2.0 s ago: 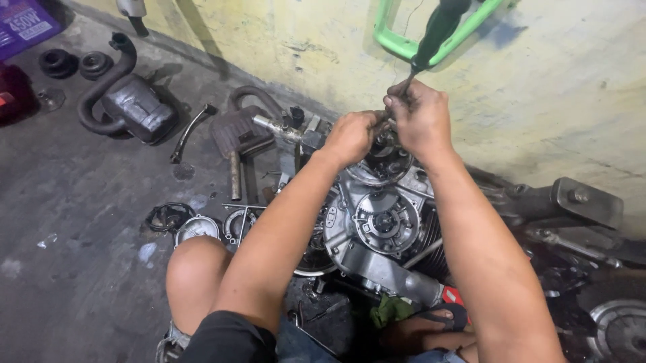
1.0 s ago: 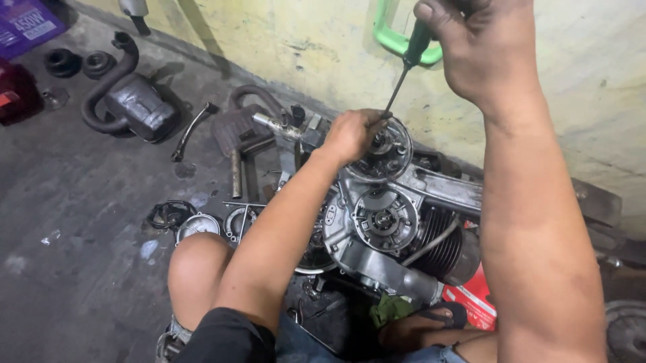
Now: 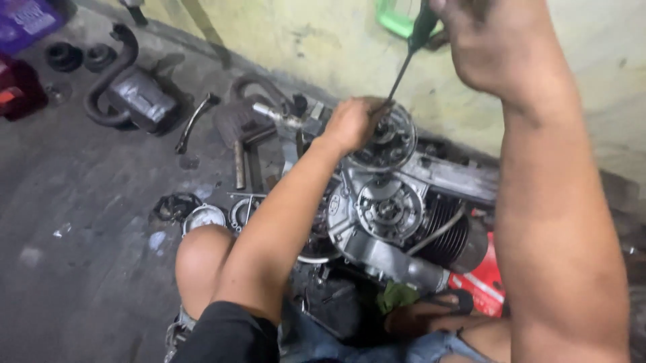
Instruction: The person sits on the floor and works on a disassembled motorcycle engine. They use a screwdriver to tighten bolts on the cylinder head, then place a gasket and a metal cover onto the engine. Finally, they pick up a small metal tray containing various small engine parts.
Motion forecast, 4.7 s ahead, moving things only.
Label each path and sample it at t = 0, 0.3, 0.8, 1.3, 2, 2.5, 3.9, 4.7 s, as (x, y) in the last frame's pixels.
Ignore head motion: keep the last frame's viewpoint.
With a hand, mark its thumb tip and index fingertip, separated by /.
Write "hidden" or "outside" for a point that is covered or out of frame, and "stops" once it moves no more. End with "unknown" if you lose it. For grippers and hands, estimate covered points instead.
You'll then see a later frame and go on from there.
dark green-handled screwdriver: (417, 40) (408, 44) (403, 40) (407, 39) (413, 47) (416, 47) (424, 43) (448, 82)
left hand: (384, 111)/(387, 107) (384, 114)/(388, 107) (382, 112)/(386, 107) (385, 113)/(386, 112) (381, 115)/(385, 112) (381, 117)/(385, 112) (392, 104)/(387, 111) (408, 134)/(407, 128)
right hand: (440, 3)/outside (423, 10)/(420, 6) (414, 6)/outside outside outside outside outside outside

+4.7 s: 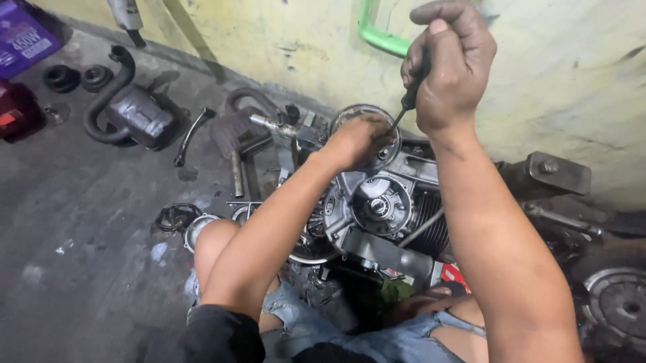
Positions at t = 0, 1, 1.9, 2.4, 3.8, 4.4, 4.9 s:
right hand: (439, 29)/(421, 21) (417, 47)/(406, 38) (412, 47)/(409, 32) (427, 38)/(418, 21) (435, 38)/(425, 36) (443, 10)/outside (450, 32)/(435, 44)

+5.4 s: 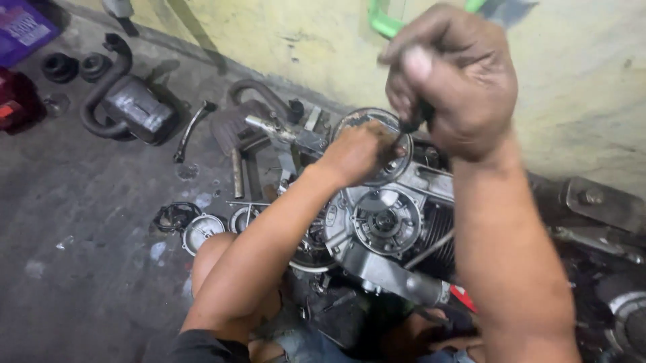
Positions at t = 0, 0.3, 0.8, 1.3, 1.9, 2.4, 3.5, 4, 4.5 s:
dark green-handled screwdriver: (410, 123) (413, 131) (399, 133) (399, 72) (399, 69) (399, 68) (406, 62) (406, 65) (401, 71)
left hand: (400, 152)/(390, 149) (400, 158)/(391, 152) (393, 159)/(389, 151) (382, 116)/(382, 114) (386, 119)/(383, 122) (385, 118)/(381, 121) (387, 117)/(382, 121) (386, 118)/(378, 123) (383, 125)/(379, 128)
right hand: (406, 56)/(393, 59) (445, 68)/(420, 58) (402, 56)/(383, 44) outside outside outside outside outside outside

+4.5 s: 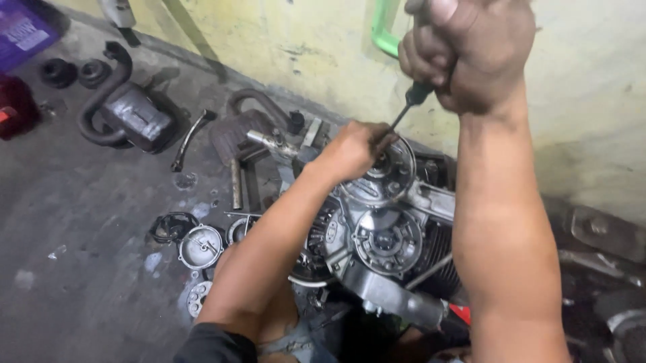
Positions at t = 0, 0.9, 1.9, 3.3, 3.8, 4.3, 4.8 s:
dark green-handled screwdriver: (418, 93) (392, 99) (312, 264) hidden hidden hidden hidden
ring-shaped pair of brake shoes: (241, 230) (241, 230) (241, 230) (234, 218) (240, 220) (231, 218) (213, 208)
metal T-handle socket wrench: (246, 225) (246, 225) (246, 225) (212, 198) (217, 190) (227, 192) (221, 234)
left hand: (391, 140)/(387, 142) (386, 135)/(380, 138) (310, 275)/(306, 276) (233, 225)/(236, 220) (238, 225)/(237, 220) (234, 229)/(234, 223) (222, 215)/(222, 202)
right hand: (440, 4)/(422, 12) (382, 57)/(396, 44) (321, 290)/(320, 289) (256, 228)/(260, 228) (258, 200)/(263, 201) (250, 221)/(249, 212) (234, 219)/(239, 207)

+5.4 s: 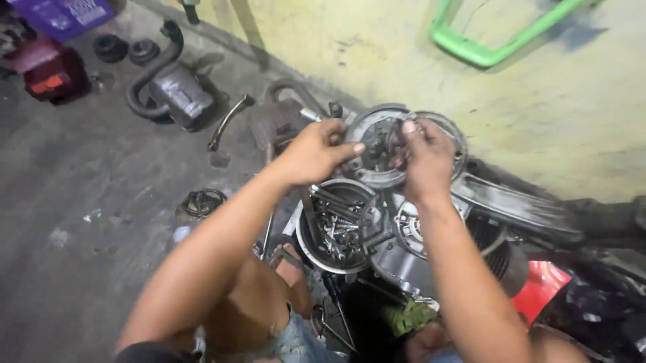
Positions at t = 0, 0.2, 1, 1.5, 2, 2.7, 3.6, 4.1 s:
ring-shaped pair of brake shoes: (384, 146) (416, 150) (431, 154) (445, 134) (429, 155) (426, 153) (428, 159) (423, 167)
left hand: (356, 149)/(348, 141) (392, 153)/(387, 147) (424, 116)/(425, 122) (423, 108)/(420, 128) (422, 127)/(412, 141) (416, 135)/(402, 135) (416, 135)/(400, 144) (419, 135)/(398, 140)
right hand: (411, 123)/(408, 124) (445, 128)/(441, 125) (459, 134)/(467, 114) (468, 130)/(468, 119) (453, 155)/(451, 146) (443, 147)/(447, 136) (419, 189)/(444, 165) (426, 185)/(451, 176)

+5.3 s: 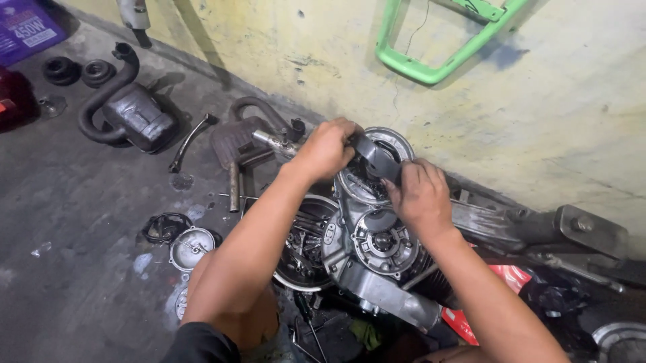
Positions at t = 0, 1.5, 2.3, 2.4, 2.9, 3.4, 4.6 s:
ring-shaped pair of brake shoes: (376, 158) (380, 162) (384, 158) (384, 157) (383, 156) (386, 162) (391, 162)
left hand: (349, 151)/(358, 135) (331, 155)/(346, 140) (340, 144)/(341, 144) (350, 143)/(347, 141) (352, 144)/(368, 131) (353, 135)/(360, 135) (359, 135)/(363, 136)
right hand: (384, 181)/(405, 164) (386, 179)/(408, 170) (395, 172)/(409, 168) (397, 171)/(409, 167) (397, 172)/(410, 166) (390, 178)/(409, 169) (394, 186)/(411, 179)

